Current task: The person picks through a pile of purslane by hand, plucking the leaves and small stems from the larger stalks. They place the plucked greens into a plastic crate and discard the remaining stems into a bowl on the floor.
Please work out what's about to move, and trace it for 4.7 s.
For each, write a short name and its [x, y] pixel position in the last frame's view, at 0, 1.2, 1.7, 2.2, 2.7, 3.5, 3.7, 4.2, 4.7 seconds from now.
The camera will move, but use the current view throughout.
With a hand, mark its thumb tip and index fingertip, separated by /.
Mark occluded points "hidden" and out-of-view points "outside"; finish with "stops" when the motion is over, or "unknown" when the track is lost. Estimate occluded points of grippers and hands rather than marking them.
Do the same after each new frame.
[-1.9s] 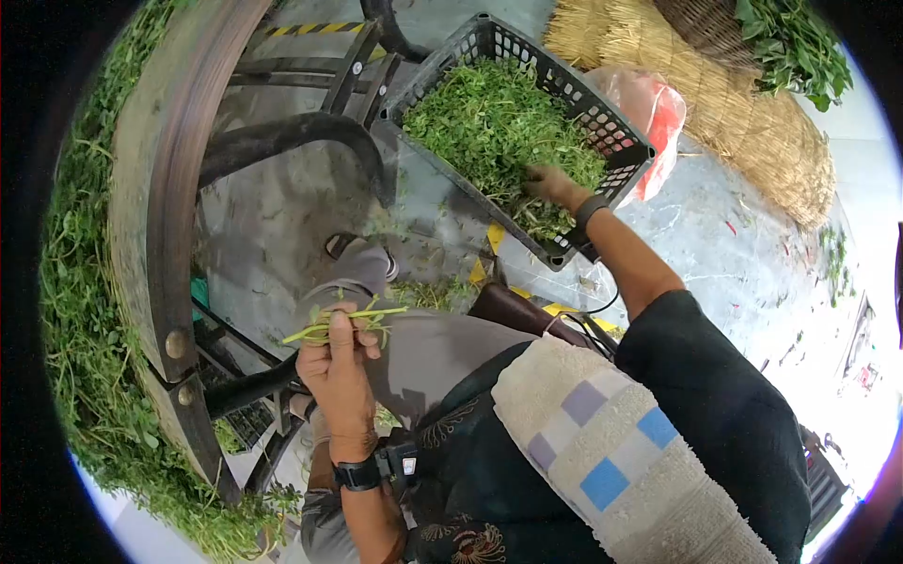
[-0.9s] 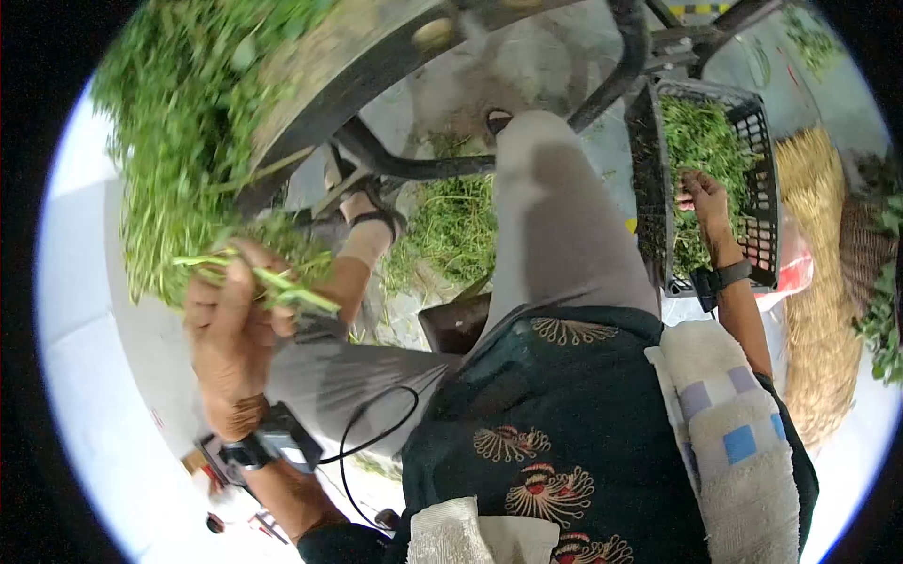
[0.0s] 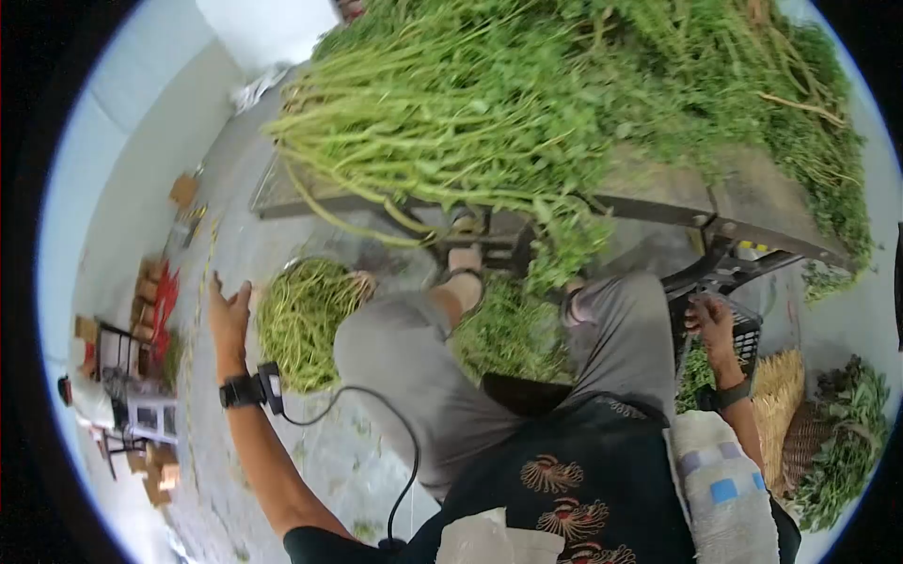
bunch of long purslane stalks: [423, 226] [452, 201] [469, 219] [479, 223] stops
left hand: [246, 283]/[215, 273] [449, 217]/[466, 221] [476, 219]/[487, 231] [485, 228]/[492, 236] [483, 221]/[485, 228] [483, 222]/[489, 229] [481, 223]/[488, 231] stops
right hand: [701, 301]/[695, 300] [549, 236]/[547, 227] [540, 235]/[542, 230] [538, 247]/[535, 239] [570, 297]/[566, 298] [514, 277]/[512, 283] [514, 266]/[505, 265] [503, 272]/[498, 275] [498, 296]/[501, 280]

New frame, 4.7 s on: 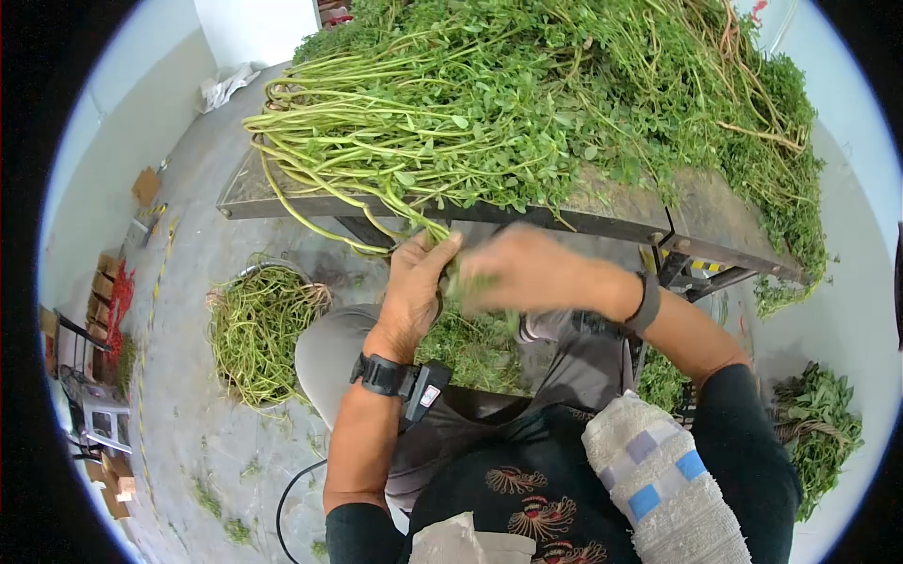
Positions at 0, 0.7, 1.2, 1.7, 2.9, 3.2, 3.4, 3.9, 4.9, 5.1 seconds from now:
bunch of long purslane stalks: [440, 237] [403, 215] [396, 245] [401, 248] [404, 257] [406, 254] [403, 247] [399, 241] [382, 238] [383, 239]
handful of plucked leafy purslane sprigs: [466, 285] [486, 197] [526, 179] [455, 268] [474, 266] [474, 291] [474, 279] [520, 176] [504, 172] [517, 242]
left hand: [452, 228]/[459, 241] [396, 182]/[407, 182] [413, 211]/[433, 220] [422, 218]/[437, 225] [424, 230]/[437, 250] [422, 227]/[443, 243] [408, 221]/[427, 249] [421, 233]/[418, 221] [389, 215]/[402, 228] [404, 219]/[418, 226]
right hand: [472, 302]/[474, 288] [488, 169]/[483, 148] [496, 155]/[492, 143] [426, 280]/[450, 263] [455, 287]/[462, 264] [453, 299]/[452, 290] [462, 279]/[458, 277] [508, 180]/[502, 163] [457, 153]/[460, 132] [457, 209]/[463, 210]

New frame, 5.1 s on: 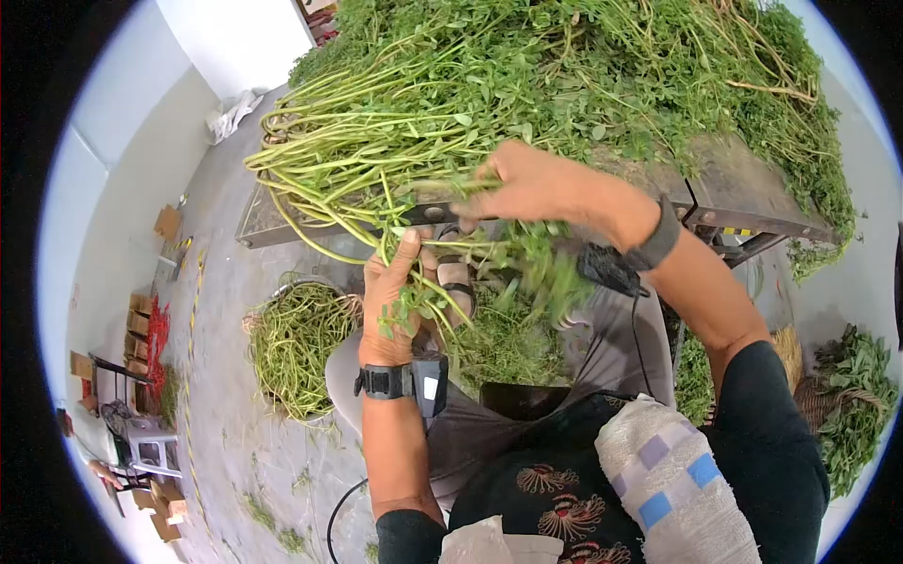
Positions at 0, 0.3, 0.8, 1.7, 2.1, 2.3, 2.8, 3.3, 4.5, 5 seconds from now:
bunch of long purslane stalks: [395, 254] [400, 258] [402, 257] [389, 255] [387, 256] [388, 257] [385, 258] [385, 254] [384, 238] [403, 247]
handful of plucked leafy purslane sprigs: [529, 240] [511, 232] [505, 242] [531, 280] [501, 291] [500, 274] [494, 323] [464, 309] [494, 172] [519, 129]
left hand: [412, 231]/[428, 235] [419, 235]/[429, 240] [414, 232]/[429, 242] [388, 231]/[404, 237] [390, 231]/[405, 239] [389, 234]/[407, 242] [386, 229]/[403, 236] [389, 233]/[407, 242] [401, 195]/[396, 174] [416, 264]/[424, 237]
right hand: [461, 215]/[471, 213] [490, 241]/[507, 231] [472, 227]/[474, 236] [503, 258]/[495, 260] [489, 293]/[500, 282] [488, 273]/[498, 271] [450, 275]/[447, 290] [432, 290]/[429, 285] [475, 157]/[473, 151] [509, 102]/[529, 97]

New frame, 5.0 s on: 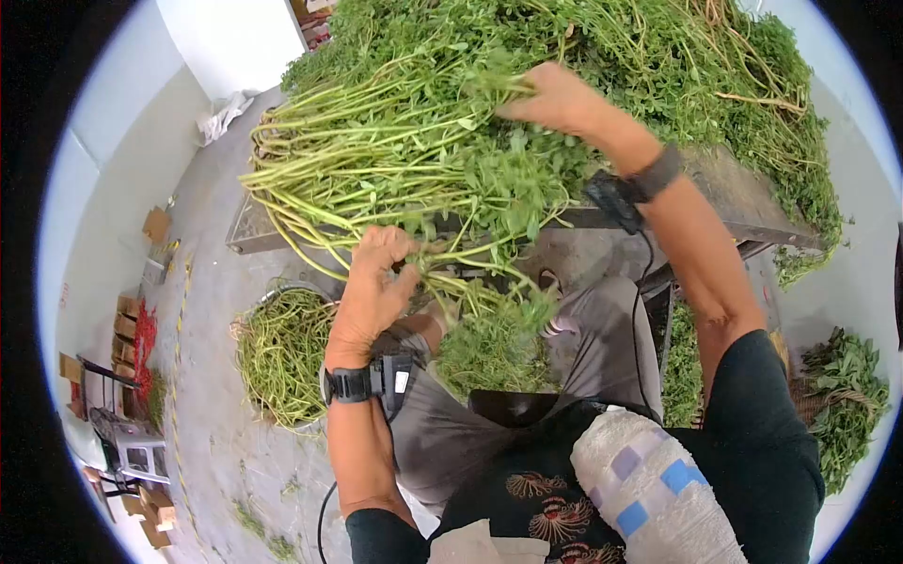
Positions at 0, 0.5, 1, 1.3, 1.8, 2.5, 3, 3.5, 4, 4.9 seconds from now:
bunch of long purslane stalks: [395, 257] [399, 264] [405, 259] [410, 271] [404, 270] [412, 268] [402, 258] [397, 256] [393, 246] [396, 247]
handful of plucked leafy purslane sprigs: [511, 141] [481, 270] [525, 230] [513, 240] [504, 256] [523, 278] [539, 206] [688, 181] [519, 265] [699, 210]
left hand: [408, 273]/[416, 247] [418, 263]/[420, 252] [419, 267]/[415, 258] [422, 285]/[421, 272] [419, 278]/[419, 266] [422, 271]/[416, 267] [413, 259]/[407, 261] [407, 248]/[414, 249] [406, 237]/[408, 240] [413, 242]/[404, 235]
right hand: [503, 114]/[522, 109] [460, 236]/[453, 229] [476, 214]/[478, 212] [491, 234]/[472, 215] [475, 253]/[473, 249] [478, 296]/[480, 275] [546, 145]/[533, 164] [739, 102]/[692, 109] [493, 227]/[499, 220] [714, 163]/[704, 160]

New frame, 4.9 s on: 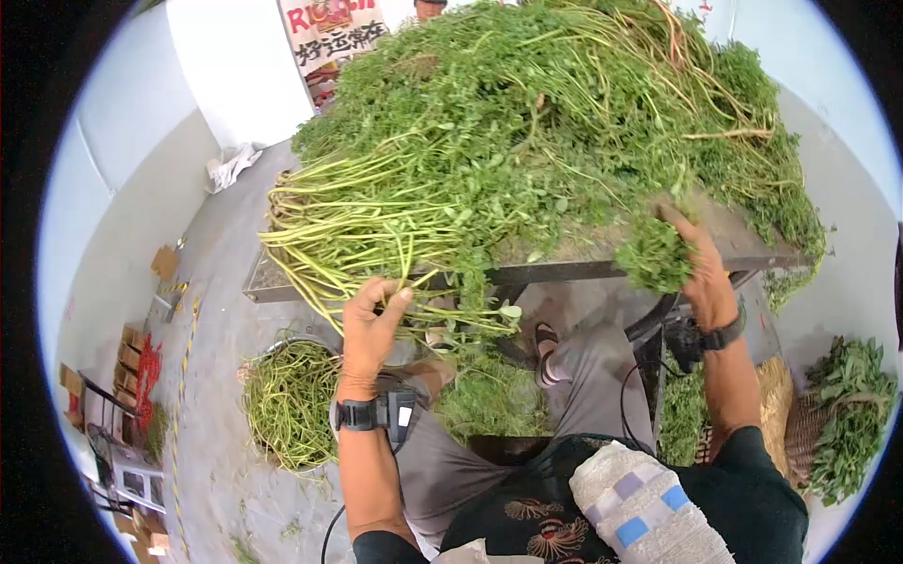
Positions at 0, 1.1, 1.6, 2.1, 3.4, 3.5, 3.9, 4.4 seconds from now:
small handful of purslane leaves: hidden hidden hidden [449, 352] [430, 333] [443, 334] [483, 367] [435, 357]
left hand: [409, 296]/[402, 291] [403, 280]/[393, 267] [405, 287]/[399, 283] [399, 293]/[395, 291] [409, 294]/[390, 318] [404, 295]/[385, 319] [398, 299]/[390, 301] [405, 296]/[392, 307]
right hand: [667, 207]/[659, 206] [726, 350]/[722, 347] [491, 367]/[487, 357] [434, 357]/[434, 337] [426, 341]/[427, 331] [445, 347]/[445, 341] [478, 386]/[472, 380] [433, 359]/[434, 350]

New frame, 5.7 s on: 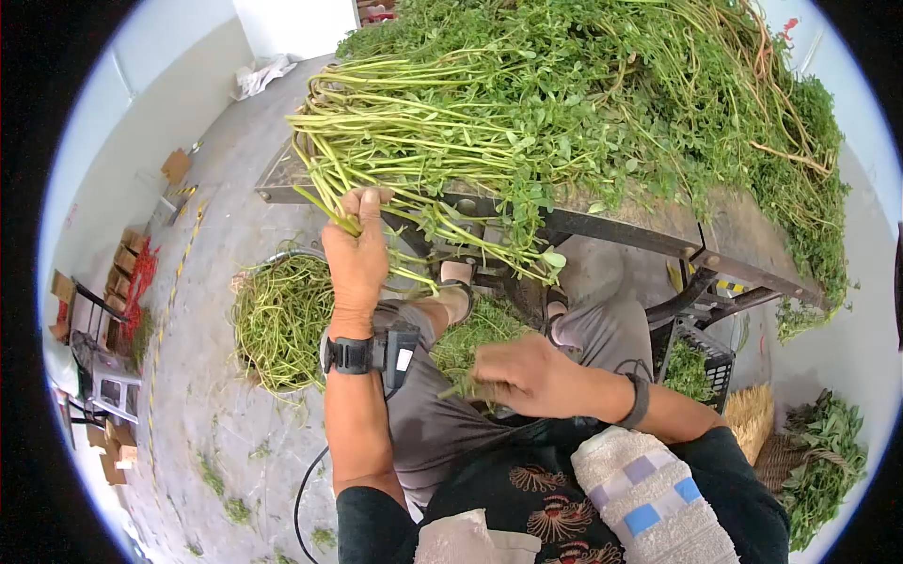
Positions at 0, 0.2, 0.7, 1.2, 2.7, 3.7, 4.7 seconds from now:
bunch of long purslane stalks: [367, 214] [394, 222] [367, 220] [355, 230] [397, 230] [448, 232] [438, 226]
small handful of purslane leaves: [477, 384] [532, 329] [552, 242] hidden [520, 256] [551, 198] [494, 247]
left hand: [373, 194]/[386, 200] [418, 209]/[412, 210] [392, 221]/[389, 220] [400, 253]/[391, 253] [416, 256]/[406, 227] [479, 238]/[467, 236] [480, 215]/[477, 228]
right hand: [476, 388]/[482, 371] [512, 342]/[511, 335] [520, 250]/[522, 245] [428, 180]/[421, 176] [483, 246]/[492, 271] [534, 203]/[560, 205] [489, 198]/[508, 193]

